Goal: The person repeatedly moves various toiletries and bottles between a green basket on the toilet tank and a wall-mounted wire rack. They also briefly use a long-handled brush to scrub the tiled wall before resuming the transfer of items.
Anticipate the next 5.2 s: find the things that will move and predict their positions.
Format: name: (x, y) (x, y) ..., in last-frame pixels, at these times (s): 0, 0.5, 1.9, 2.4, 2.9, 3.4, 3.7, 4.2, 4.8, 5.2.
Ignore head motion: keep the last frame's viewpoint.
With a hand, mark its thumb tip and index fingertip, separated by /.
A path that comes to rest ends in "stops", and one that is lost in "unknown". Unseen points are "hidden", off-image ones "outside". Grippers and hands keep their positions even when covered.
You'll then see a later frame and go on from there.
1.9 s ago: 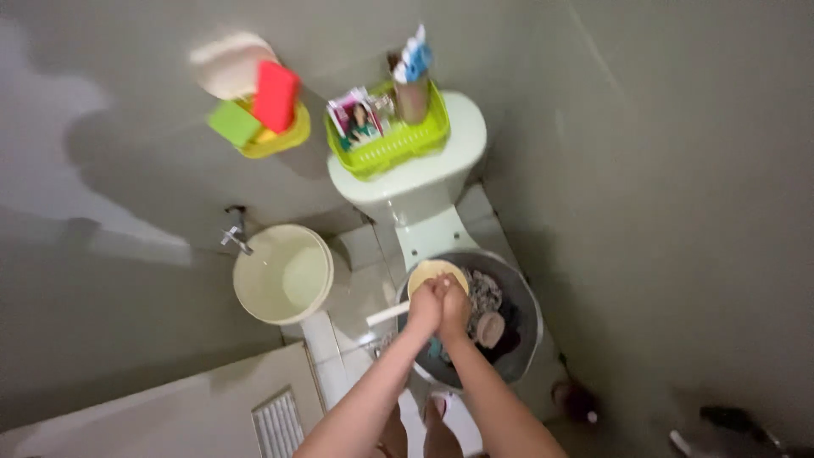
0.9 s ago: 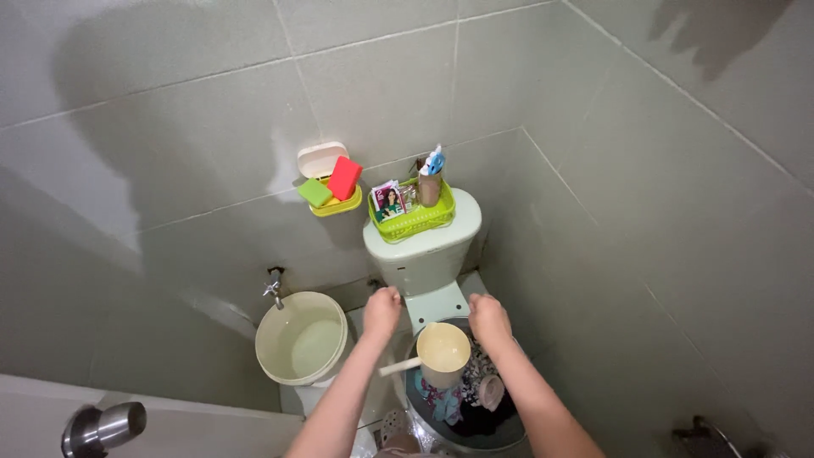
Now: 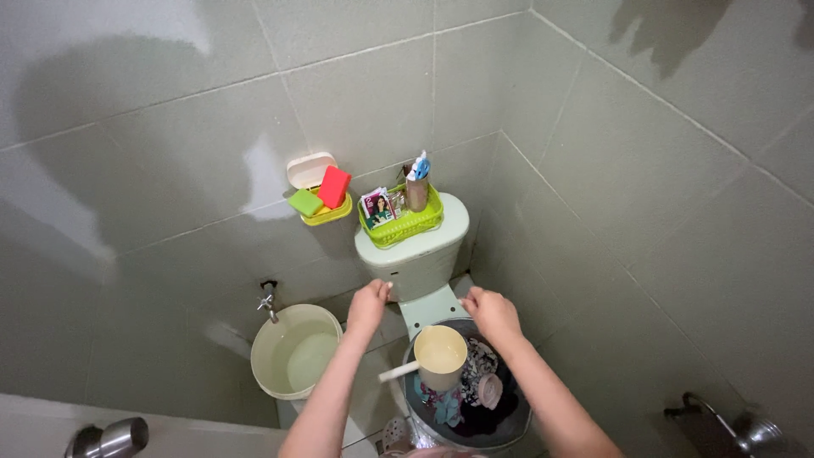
pink shampoo bottle: hidden hidden outside outside hidden outside (380, 143) (403, 190) (412, 197) (413, 196)
left hand: (387, 286)/(384, 294) (339, 261)/(337, 233) outside outside outside (338, 67)/(335, 42) (383, 180)/(382, 169) (390, 220)/(393, 213) (402, 235)/(400, 227) (397, 232)/(401, 226)
right hand: (465, 304)/(474, 304) (437, 254)/(428, 234) outside outside unknown

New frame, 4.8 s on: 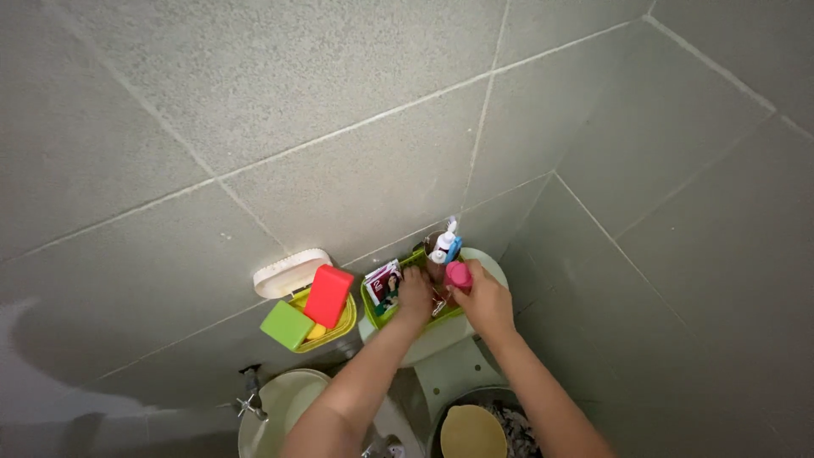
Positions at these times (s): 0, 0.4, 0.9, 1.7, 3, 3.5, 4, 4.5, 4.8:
pink shampoo bottle: (457, 280) (460, 282) (415, 270) (410, 271) outside hidden hidden hidden hidden
left hand: (426, 291)/(422, 279) (422, 297)/(427, 286) (420, 305)/(429, 296) (390, 302)/(393, 291) unknown
right hand: (449, 286)/(465, 267) (451, 286)/(468, 265) (414, 279)/(422, 255) (428, 273)/(416, 252) unknown

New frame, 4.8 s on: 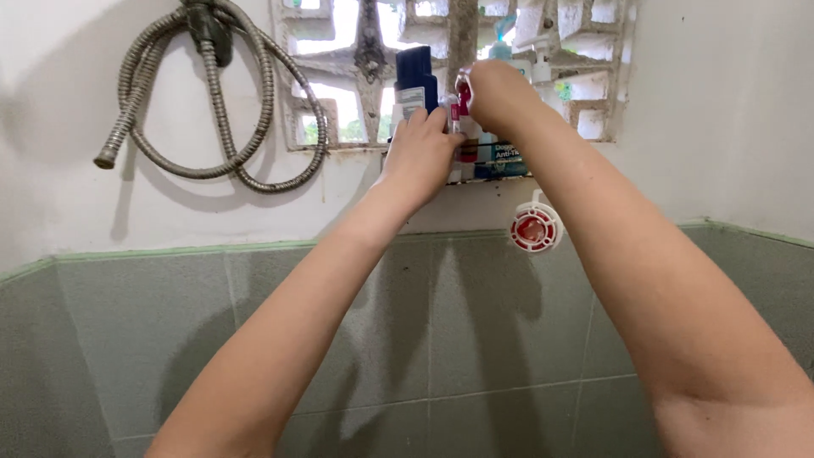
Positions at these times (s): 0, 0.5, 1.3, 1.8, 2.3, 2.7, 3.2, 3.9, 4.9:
clear pump bottle with orange liquid: (548, 102) (548, 102) (548, 102) (552, 119) (556, 118) (561, 117) (529, 132) (553, 167) (554, 168)
Doggo dog shampoo pump bottle: (506, 114) (506, 114) (506, 114) (506, 114) (506, 114) (496, 91) (502, 89) (501, 98) (496, 111)
left hand: (443, 152)/(459, 144) (448, 143)/(459, 137) (491, 164)/(497, 141) (496, 163)/(503, 141) (489, 151)/(492, 130) (507, 76)/(473, 28) (525, 77)/(486, 35) (522, 75)/(481, 37) (488, 87)/(480, 27)
right hand: (481, 100)/(471, 99) (557, 47)/(556, 40) (544, 83)/(540, 78) (543, 64)/(544, 64) unknown

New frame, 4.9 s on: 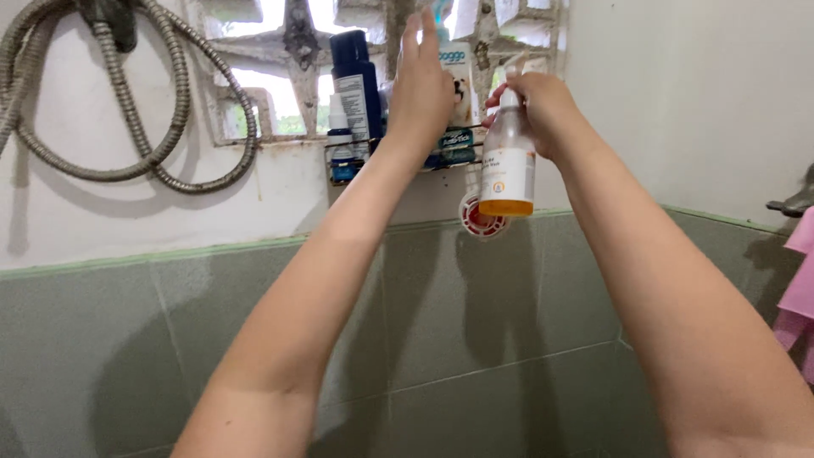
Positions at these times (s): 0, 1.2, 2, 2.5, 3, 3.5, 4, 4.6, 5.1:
clear pump bottle with orange liquid: (507, 156) (536, 303) outside outside outside stops
small blue spray bottle with white top: (340, 145) (446, 283) outside outside outside stops
Doggo dog shampoo pump bottle: (448, 99) hidden hidden hidden hidden (464, 103) stops
left hand: (439, 73)/(428, 10) (428, 271)/(417, 258) outside outside (454, 408)/(450, 403) (334, 191)/(327, 188) (386, 101)/(345, 66) (392, 86)/(326, 29) (379, 73)/(327, 30)
right hand: (511, 75)/(499, 92) (527, 244)/(519, 252) outside outside (523, 410)/(507, 397) (493, 208)/(475, 198) (448, 84)/(446, 71) (430, 84)/(438, 57) (406, 122)/(420, 94)

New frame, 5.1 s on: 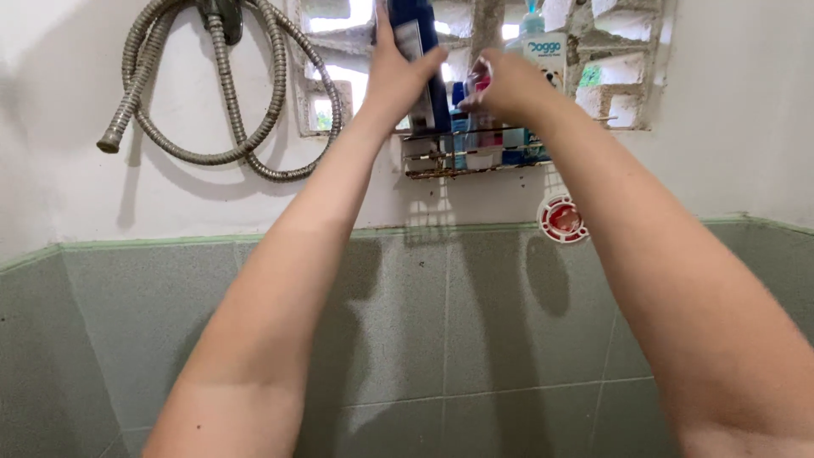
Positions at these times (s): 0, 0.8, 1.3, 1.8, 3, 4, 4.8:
large navy bottle: (418, 53) (480, 267) outside outside stops
small clear bottle with pink label and white cap: (478, 112) (555, 277) outside hidden hidden hidden hidden
small light blue bottle with dark blue cap: (458, 127) (458, 127) (458, 127) (458, 127) (458, 127) (458, 127) (455, 98)
small white bottle with pink cap: (492, 132) (492, 132) (492, 132) (492, 132) (492, 132) (492, 132) (483, 99)
left hand: (441, 52)/(389, 8) (506, 262)/(439, 193) outside outside (459, 363)/(464, 350) (438, 83)/(430, 57) (467, 85)/(454, 60)
right hand: (464, 105)/(480, 76) (538, 262)/(548, 242) outside outside (571, 394)/(565, 381) (547, 59)/(545, 46) (472, 71)/(478, 51)

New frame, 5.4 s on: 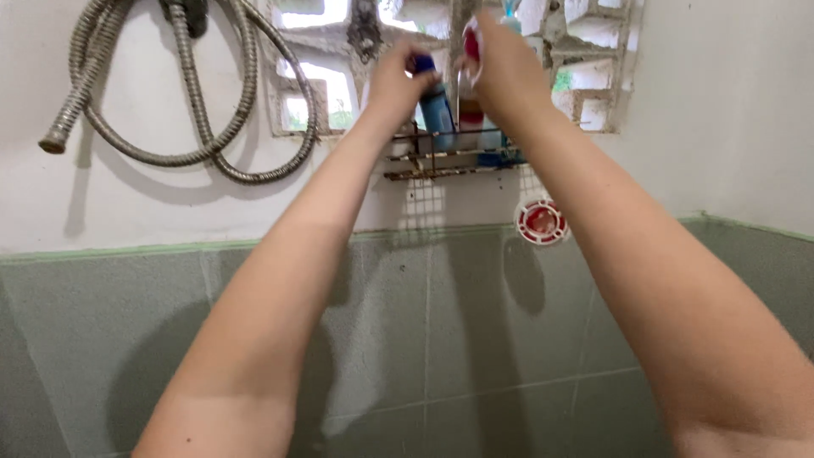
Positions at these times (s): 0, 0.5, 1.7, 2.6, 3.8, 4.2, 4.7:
small light blue bottle with dark blue cap: (434, 104) (472, 231) hidden outside hidden hidden hidden
small white bottle with pink cap: (471, 84) (535, 229) outside outside hidden hidden hidden
Doggo dog shampoo pump bottle: (506, 95) hidden hidden hidden (490, 78) (498, 72) (531, 29)
left hand: (437, 76)/(424, 60) (470, 235)/(460, 222) outside outside (454, 118)/(459, 110) (443, 109)/(458, 108) (448, 125)/(463, 107)
right hand: (468, 61)/(479, 32) (574, 230)/(569, 232) outside outside (459, 77)/outside (480, 67)/outside (512, 16)/outside

